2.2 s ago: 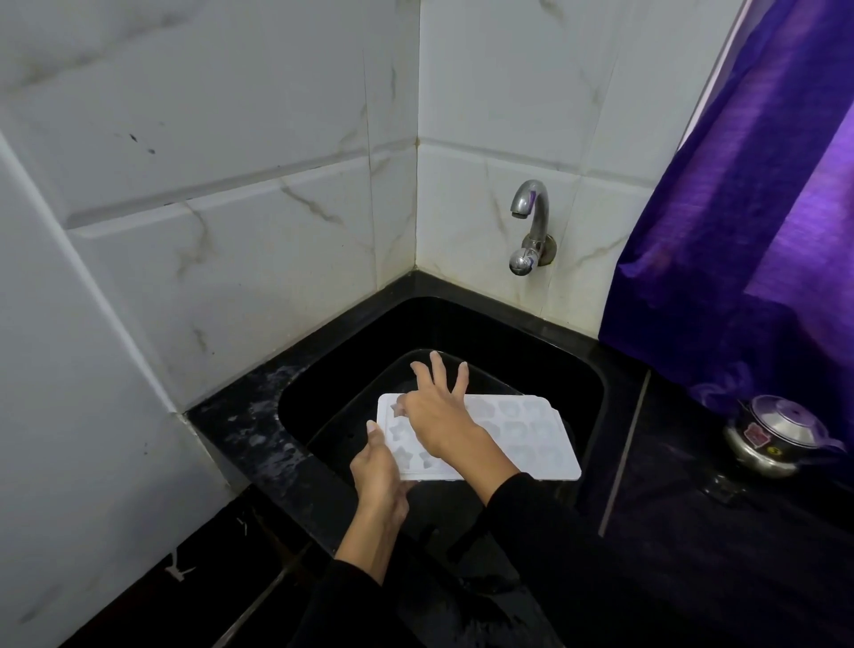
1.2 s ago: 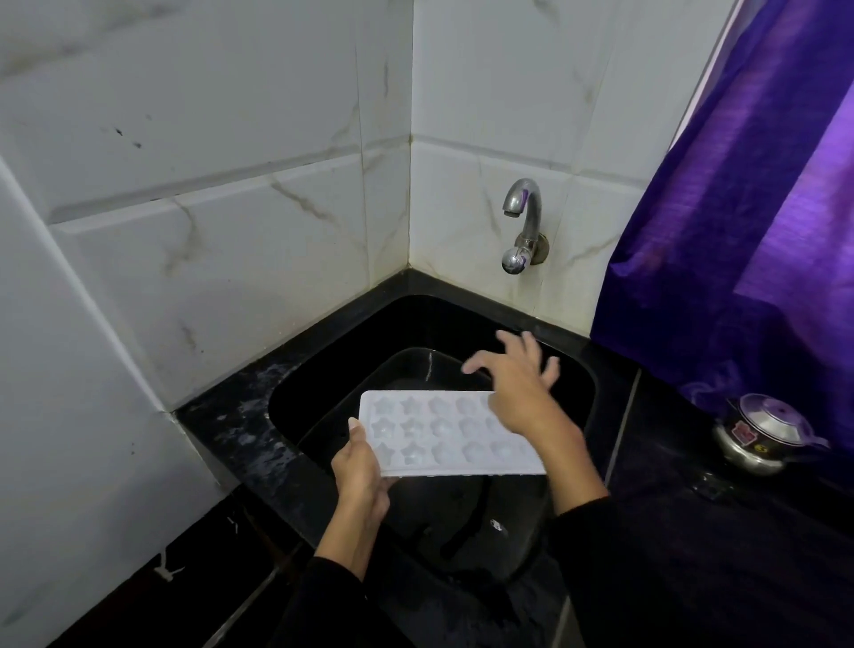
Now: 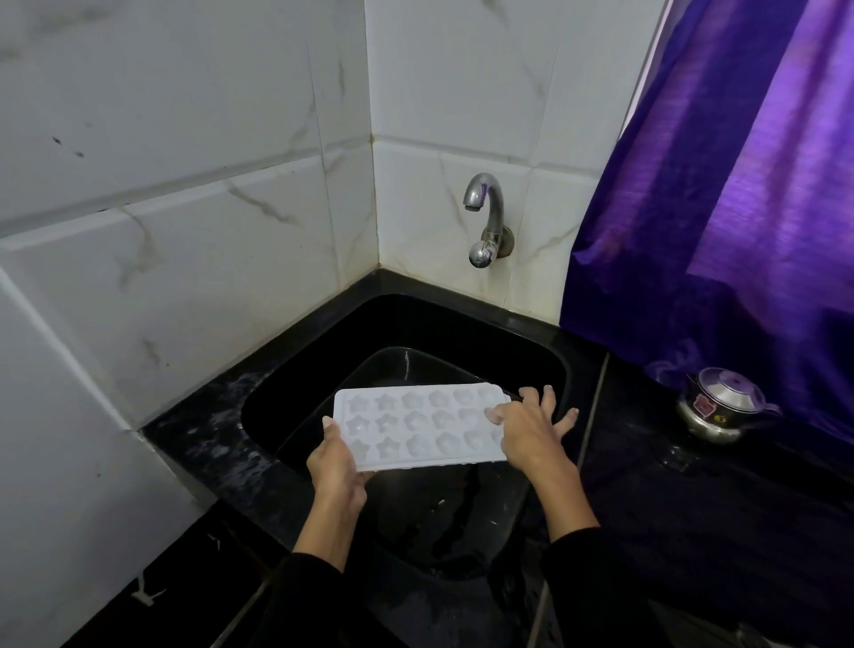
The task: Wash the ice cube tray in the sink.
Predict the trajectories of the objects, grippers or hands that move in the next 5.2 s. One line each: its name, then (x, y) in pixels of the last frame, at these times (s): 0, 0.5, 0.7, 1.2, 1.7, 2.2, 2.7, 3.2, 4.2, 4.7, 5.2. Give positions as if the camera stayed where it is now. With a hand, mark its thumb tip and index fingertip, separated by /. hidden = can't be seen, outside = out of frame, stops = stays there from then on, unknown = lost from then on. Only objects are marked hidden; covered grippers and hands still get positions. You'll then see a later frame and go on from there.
right hand: (533, 444)/(493, 436) (518, 438)/(492, 428) (525, 445)/(486, 427) (508, 445)/(464, 414) (511, 452)/(462, 404) (515, 446)/(465, 414) (503, 434)/(470, 399) (489, 446)/(438, 414) (488, 450)/(438, 418) (464, 440)/(414, 413) (456, 443)/(413, 417)

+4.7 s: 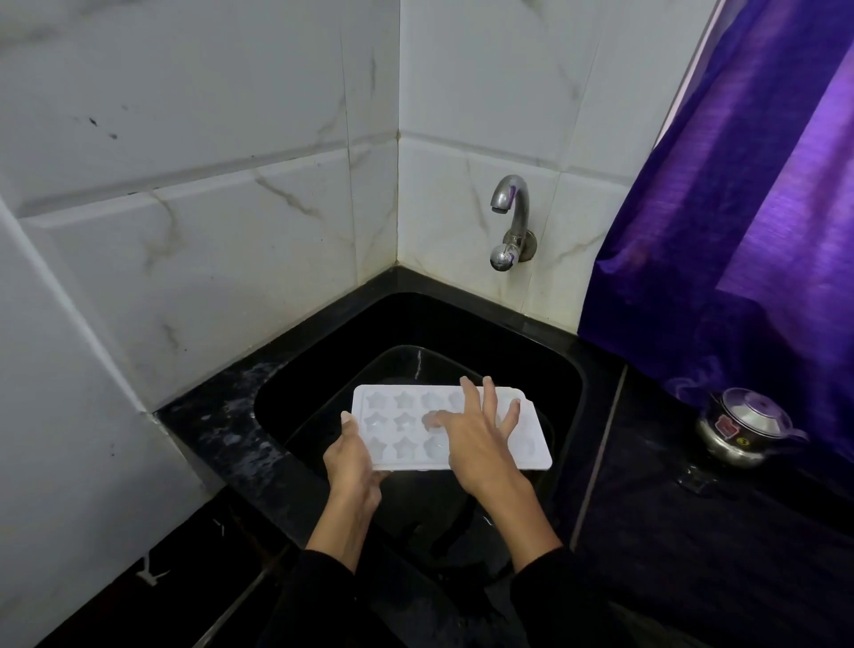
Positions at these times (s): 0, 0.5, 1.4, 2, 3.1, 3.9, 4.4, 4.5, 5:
right hand: (479, 446)/(429, 415) (470, 448)/(428, 419) (476, 448)/(427, 411) (475, 449)/(426, 413) (435, 445)/(401, 411) (430, 443)/(402, 410) (406, 447)/(377, 408) (400, 450)/(372, 412) (388, 450)/(370, 414)

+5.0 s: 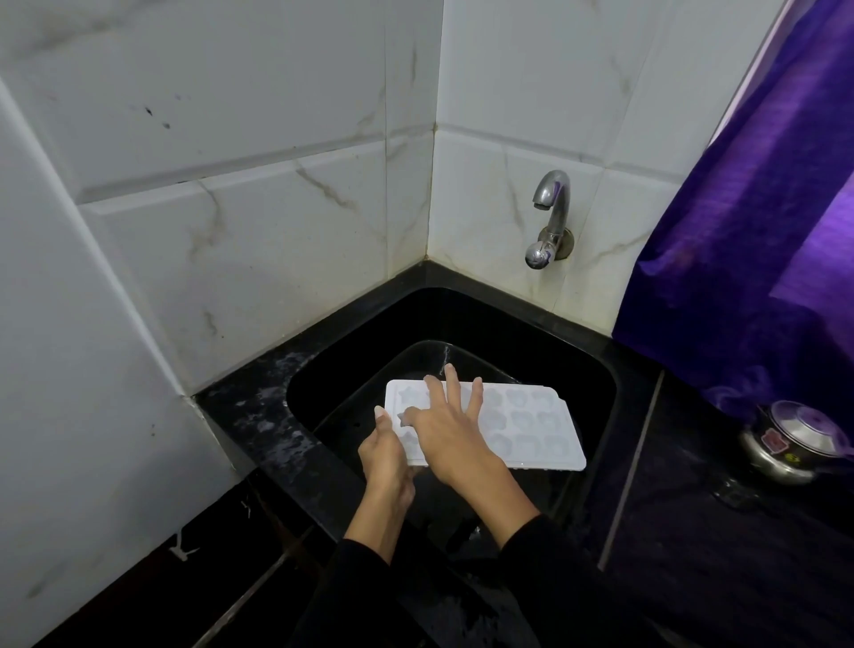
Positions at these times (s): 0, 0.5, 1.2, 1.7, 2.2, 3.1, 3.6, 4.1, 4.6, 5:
white ice cube tray: (483, 425) (479, 422) (458, 412) (455, 409) (452, 406) (458, 406) (460, 407) stops
left hand: (383, 407)/(408, 417) (379, 405)/(405, 416) (365, 395)/(389, 405) (361, 394)/(385, 401) (359, 391)/(382, 399) (361, 389)/(384, 398) (365, 389)/(389, 400) stops
right hand: (420, 446)/(402, 409) (436, 443)/(404, 398) (571, 462)/(524, 431) (574, 464)/(524, 420) (568, 463)/(527, 405) (553, 459)/(501, 412) (550, 454)/(501, 414) (555, 461)/(502, 420) (538, 459)/(483, 414) (530, 468)/(477, 418)

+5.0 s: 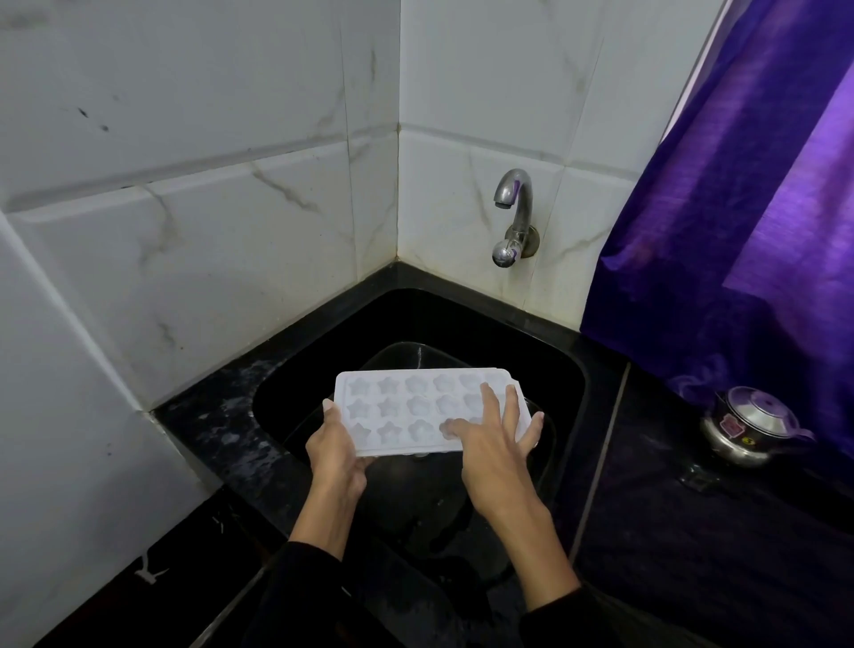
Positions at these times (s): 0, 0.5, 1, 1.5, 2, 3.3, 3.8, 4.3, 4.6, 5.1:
white ice cube tray: (434, 412) (434, 414) (445, 412) (445, 414) (446, 413) (453, 415) (455, 415) (454, 417) (443, 410) (459, 412)
left hand: (333, 396)/(358, 406) (332, 397)/(358, 405) (341, 396)/(369, 406) (341, 398)/(368, 407) (342, 398)/(369, 407) (348, 398)/(376, 408) (349, 399)/(383, 411) (351, 401)/(383, 412) (343, 396)/(369, 406) (362, 405)/(382, 417)
right hand: (498, 466)/(445, 418) (501, 467)/(446, 425) (490, 466)/(427, 422) (475, 463)/(424, 437) (482, 463)/(430, 429) (439, 453)/(401, 429) (391, 454)/(367, 432) (405, 452)/(368, 431) (502, 392)/(513, 360) (535, 393)/(524, 401)

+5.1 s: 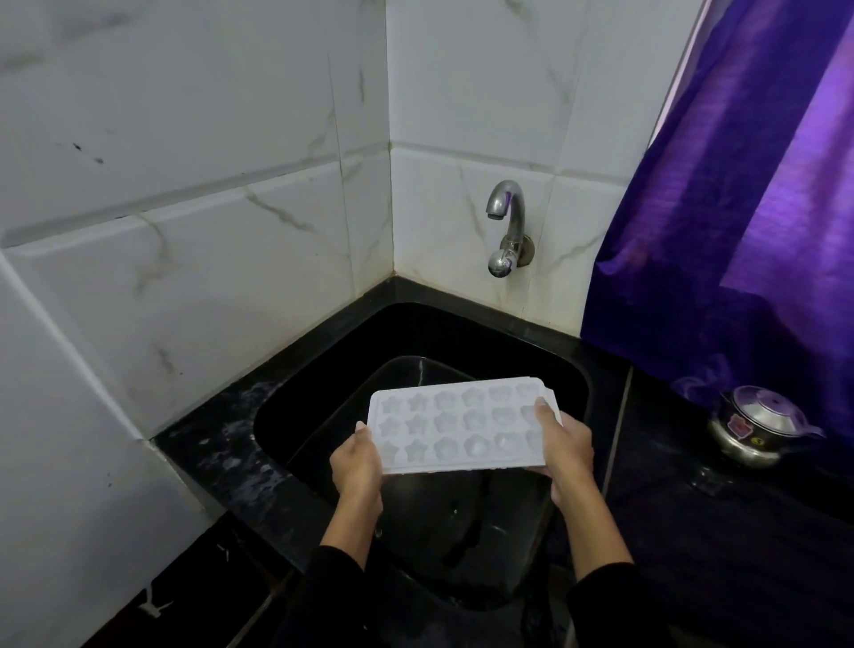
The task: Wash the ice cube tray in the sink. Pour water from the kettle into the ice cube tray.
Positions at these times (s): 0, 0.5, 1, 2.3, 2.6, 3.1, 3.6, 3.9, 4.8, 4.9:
white ice cube tray: (462, 425) (471, 413) (444, 407) (483, 420) (531, 426) (724, 505) (734, 547) stops
small steel kettle with pink lid: (755, 425) (755, 425) (755, 425) (755, 425) (755, 425) (755, 425) (755, 425) (755, 425) (791, 445) (816, 448)
left hand: (363, 422)/(384, 434) (406, 443)/(418, 456) (421, 437)/(430, 458) (431, 431)/(439, 453) (453, 423)/(452, 445) (602, 459)/(598, 449) (623, 492)/(625, 489) (635, 471)/(624, 460) (782, 470)/(748, 431) (802, 480)/(777, 441)
right hand: (537, 402)/(527, 411) (526, 367)/(521, 394) (453, 370)/(467, 343) (505, 399)/(515, 380) (576, 409)/(579, 396) outside (853, 594)/(846, 601) outside (817, 446)/(829, 470) (845, 451)/outside

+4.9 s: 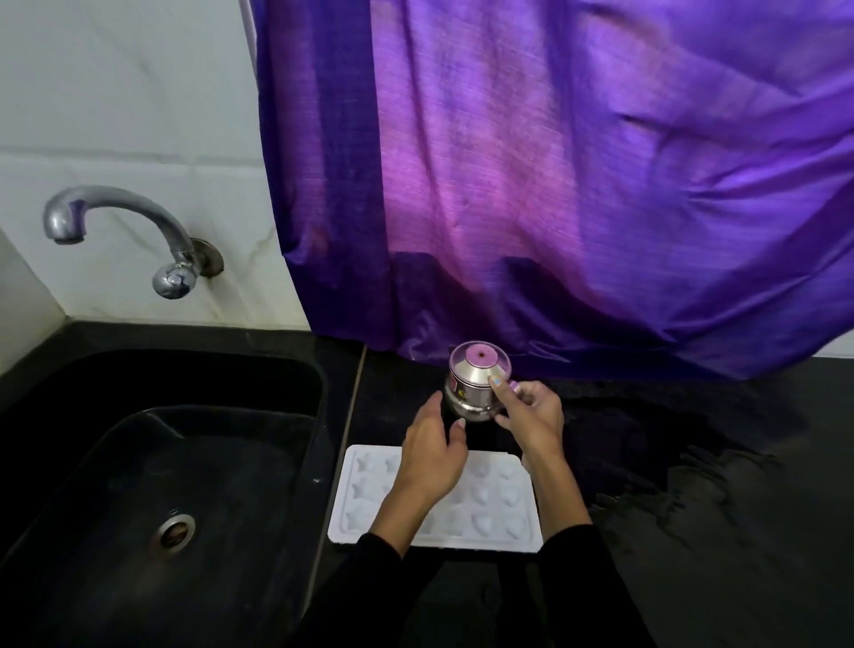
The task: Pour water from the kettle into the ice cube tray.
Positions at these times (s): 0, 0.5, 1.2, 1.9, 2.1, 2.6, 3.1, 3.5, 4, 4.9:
small steel kettle with pink lid: (478, 379) (550, 440) (567, 475) (575, 479) (569, 473) (543, 470) (542, 471) (539, 461) (513, 459) (511, 465)
left hand: (459, 419)/(445, 388) (550, 498)/(522, 433) (577, 537)/(540, 472) (582, 540)/(544, 473) (568, 525)/(534, 467) (537, 516)/(518, 468) (533, 516)/(522, 469) (530, 509)/(504, 456) (515, 510)/(491, 457) (514, 513)/(489, 463)
right hand: (490, 376)/(502, 393) (569, 429)/(583, 448) (583, 454)/(601, 476) (594, 459)/(611, 485) (591, 458)/(609, 479) (568, 446)/(583, 466) (564, 446)/(580, 466) (565, 444)/(580, 464) (536, 437)/(554, 455) (530, 438)/(549, 457)

